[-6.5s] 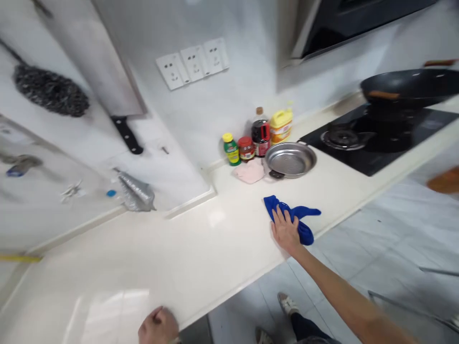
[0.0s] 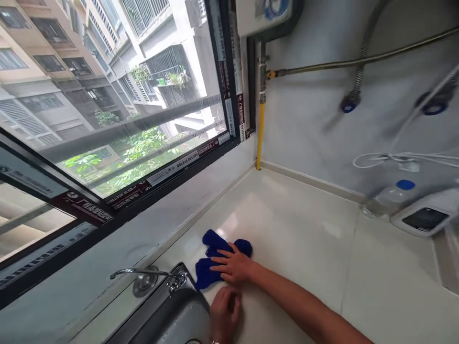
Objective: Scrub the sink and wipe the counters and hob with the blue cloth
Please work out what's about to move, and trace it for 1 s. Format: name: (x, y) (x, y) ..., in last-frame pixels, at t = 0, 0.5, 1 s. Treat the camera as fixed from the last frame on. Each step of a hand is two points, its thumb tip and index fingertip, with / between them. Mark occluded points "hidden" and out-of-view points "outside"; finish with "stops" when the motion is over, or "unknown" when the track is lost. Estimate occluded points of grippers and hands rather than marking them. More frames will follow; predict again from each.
blue cloth: (219, 257) (325, 325) outside
left hand: (235, 296)/(239, 296) (282, 330)/(271, 305) (332, 342)/(313, 318)
right hand: (220, 279)/(209, 271) outside/(303, 321) (360, 329)/(359, 333)

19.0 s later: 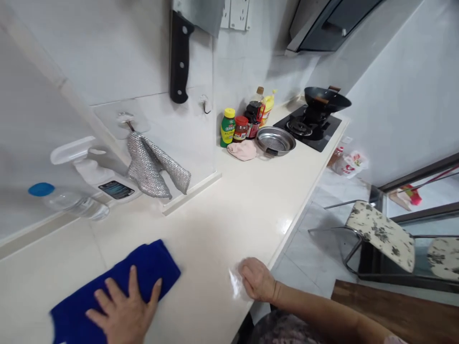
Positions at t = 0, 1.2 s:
blue cloth: (118, 291) (271, 210)
left hand: (159, 286)/(138, 272) (288, 219)/(279, 200)
right hand: (246, 280)/(238, 277) (314, 221)/(312, 224)

